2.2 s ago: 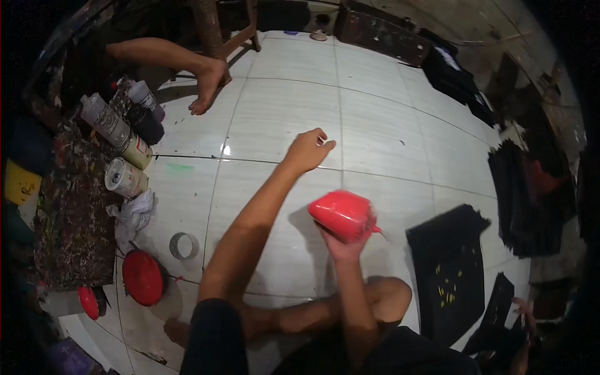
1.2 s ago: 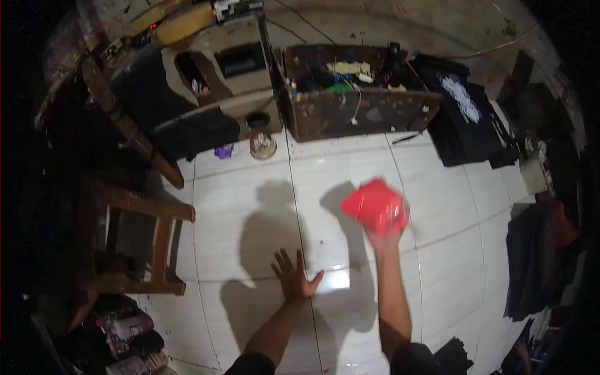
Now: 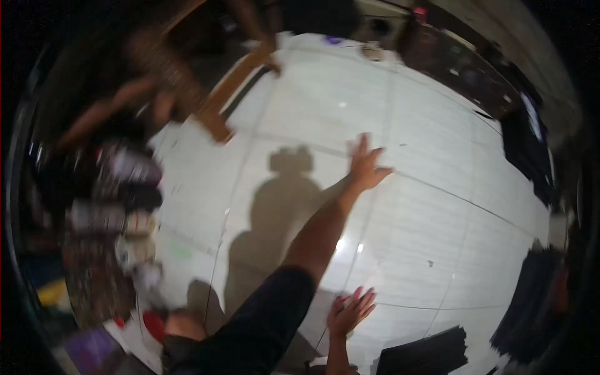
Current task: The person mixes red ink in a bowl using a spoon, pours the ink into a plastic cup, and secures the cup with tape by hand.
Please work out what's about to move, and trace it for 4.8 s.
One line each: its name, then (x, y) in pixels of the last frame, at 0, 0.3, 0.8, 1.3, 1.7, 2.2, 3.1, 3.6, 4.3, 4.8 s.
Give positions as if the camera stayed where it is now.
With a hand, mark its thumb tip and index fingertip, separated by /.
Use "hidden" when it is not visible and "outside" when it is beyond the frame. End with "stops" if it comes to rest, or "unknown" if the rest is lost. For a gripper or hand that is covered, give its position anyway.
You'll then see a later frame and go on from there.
red ink bowl: (155, 323) (155, 323) (155, 323) (155, 323) (162, 321) (193, 291) (181, 307) stops
red ink bowl: (120, 322) (120, 322) (120, 322) (120, 322) (116, 314) (120, 310) (145, 336) (155, 335) stops
metal spoon: hidden hidden (112, 315) (112, 315) (111, 312) (111, 310) (127, 348) (133, 351) stops
left hand: (391, 170)/(382, 147) (354, 245)/(349, 241) (153, 346)/(162, 340) (124, 309)/(129, 308) (117, 308)/(119, 301) (116, 301)/(122, 298) (135, 331)/(148, 326) (161, 334)/(155, 335) (157, 329)/(150, 331) (147, 348)/(143, 347)
right hand: (341, 300)/(363, 288) (366, 295)/(379, 285) (311, 283)/(317, 271) (181, 291)/(188, 286) (176, 299)/(180, 295) (207, 278)/(213, 274) (147, 313)/(156, 305) (140, 326)/(141, 322) (148, 334)/(149, 330) (145, 329)/(148, 323)

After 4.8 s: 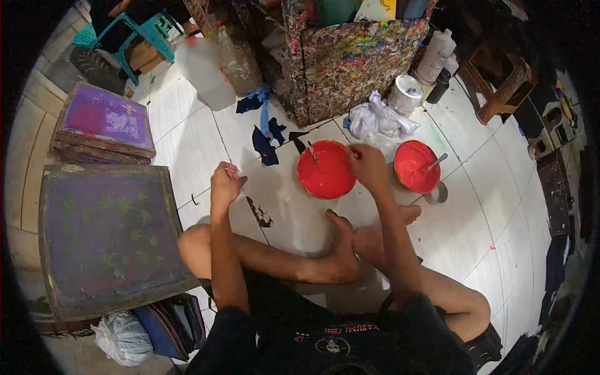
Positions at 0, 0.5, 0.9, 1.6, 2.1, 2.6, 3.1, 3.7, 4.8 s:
metal spoon: (314, 155) (325, 153) (346, 151) (349, 142) (352, 143) (356, 148) stops
clear plastic bag: (277, 208) (271, 212) (275, 211) (275, 206) (279, 209) (295, 207) hidden hidden hidden
left hand: (246, 178)/(236, 173) (245, 193)/(246, 195) (257, 192)/(251, 195) (254, 188)/(254, 193) (259, 192)/(254, 196) (264, 187)/(256, 195) (326, 184)/(323, 184) (346, 188)/(344, 188) (337, 175)/(335, 177)
right hand: (345, 150)/(348, 150) (321, 152)/(326, 146) (350, 150)/(351, 146) (368, 135)/(366, 131) (371, 136)/(368, 130) (355, 153)/(356, 147) (315, 218)/(316, 215) (311, 236)/(313, 235) (322, 234)/(324, 235)

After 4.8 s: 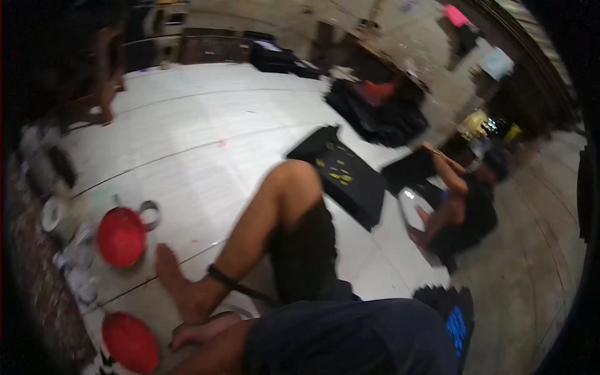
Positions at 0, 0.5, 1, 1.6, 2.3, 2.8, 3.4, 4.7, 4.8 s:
cardboard tape roll: (149, 215) (149, 215) (149, 215) (149, 215) (149, 215) (149, 215) (182, 206) (195, 208) (193, 208)
clear plastic bag: hidden outside outside (171, 371) (173, 280) (221, 161) (202, 189) (199, 221) (198, 219)
left hand: (137, 334)/(139, 334) outside outside (179, 255)/(183, 248) (181, 309)/(183, 285) (170, 229)/(164, 221) (170, 216)/(170, 205) unknown
right hand: (200, 346)/(201, 343) (160, 364)/(161, 360) (137, 363)/(140, 360) (164, 289)/(169, 288) (207, 231)/(212, 233) (225, 129)/(226, 140) (207, 178)/(202, 178) (204, 194)/(200, 198) (202, 193)/(198, 197)

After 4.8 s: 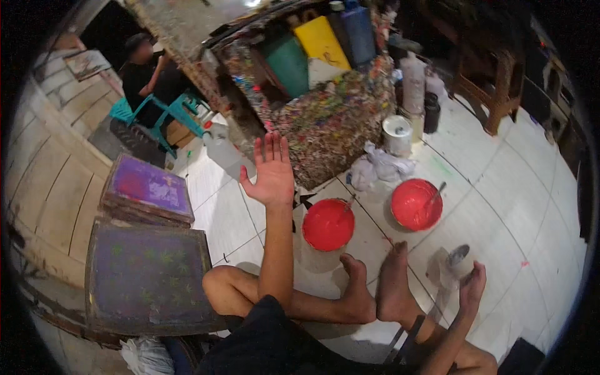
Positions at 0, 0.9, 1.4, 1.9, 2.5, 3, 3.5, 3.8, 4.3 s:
cardboard tape roll: (458, 262) (458, 264) (454, 264) (454, 264) (447, 255) (452, 245) (444, 246) (444, 254) (442, 264)
clear plastic bag: (450, 269) (450, 275) (448, 274) (446, 275) (439, 254) (444, 237) (434, 231) (424, 262) (419, 259)
left hand: (245, 170)/(261, 144) (248, 97)/(260, 99) (236, 96)/(247, 98) (233, 80)/(246, 81) (432, 254)/(438, 241) (428, 239)/(427, 235) (417, 211)/(419, 208) (420, 236)/(424, 230) (422, 254)/(427, 250)
right hand: (474, 264)/(469, 261) (475, 263)/(469, 261) (474, 261)/(469, 260) (473, 260)/(468, 258) (463, 267)/(458, 259) (468, 257)/(457, 240) (455, 261)/(445, 244) (454, 261)/(443, 250) (452, 271)/(441, 257)

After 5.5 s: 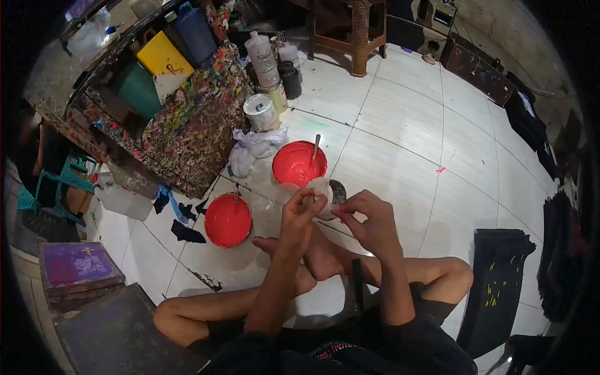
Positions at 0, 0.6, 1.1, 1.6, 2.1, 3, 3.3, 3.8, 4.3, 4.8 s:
cardboard tape roll: (328, 198) (316, 210) (319, 207) (318, 212) (310, 216) (303, 215) (301, 211) (300, 200) (303, 207) (300, 207)
clear plastic bag: (319, 199) (318, 208) (313, 205) (314, 208) (308, 212) (303, 216) (301, 213) (301, 205) (303, 210) (302, 213)
left hand: (319, 198)/(317, 192) (310, 206)/(306, 207) (305, 208)/(302, 210) (305, 210)/(300, 211) (316, 206)/(312, 194) (283, 200)/(292, 190) (279, 196)/(288, 187) (275, 196)/(283, 184) (275, 203)/(282, 189) (275, 204)/(286, 194)
right hand: (338, 213)/(343, 209) (356, 197)/(363, 195) (327, 225)/(324, 216) (319, 230)/(327, 192) (310, 236)/(316, 199) (312, 238)/(313, 229) (312, 240)/(312, 233) (313, 230)/(314, 223) (321, 209)/(327, 204) (324, 204)/(322, 207)

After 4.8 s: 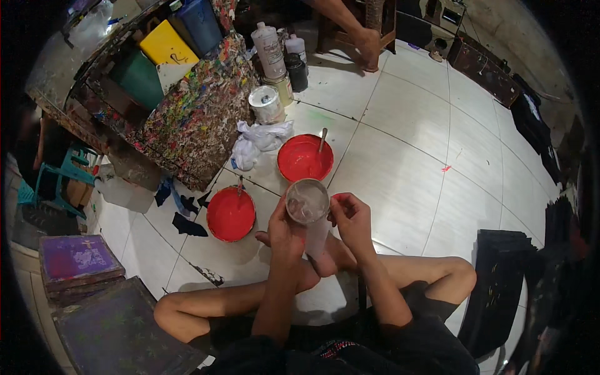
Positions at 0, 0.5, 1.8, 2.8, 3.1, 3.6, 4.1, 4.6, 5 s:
metal spoon: (240, 187) (240, 187) (240, 187) (240, 187) (247, 202) (264, 214) (250, 212) (235, 197) (228, 197)
cardboard tape roll: (307, 202) (313, 203) (295, 215) (195, 242) (210, 253) (224, 244) (215, 246) (205, 244) (208, 242)
clear plastic bag: (309, 208) (312, 207) (296, 224) (197, 242) (212, 252) (226, 243) (217, 245) (207, 243) (210, 241)
left hand: (282, 198)/(293, 187) (286, 203)/(298, 192) (305, 239)/(291, 185) (211, 258)/(192, 230) (218, 268)/(206, 242) (235, 259)/(219, 236) (224, 260)/(208, 236) (215, 256)/(197, 236) (218, 257)/(200, 234)
right hand: (332, 199)/(329, 203) (327, 210)/(332, 181) (304, 245)/(307, 195) (234, 187)/(237, 173) (251, 200)/(257, 193) (266, 216)/(269, 215) (252, 203)/(259, 209) (242, 195)/(255, 193) (241, 195)/(250, 193)

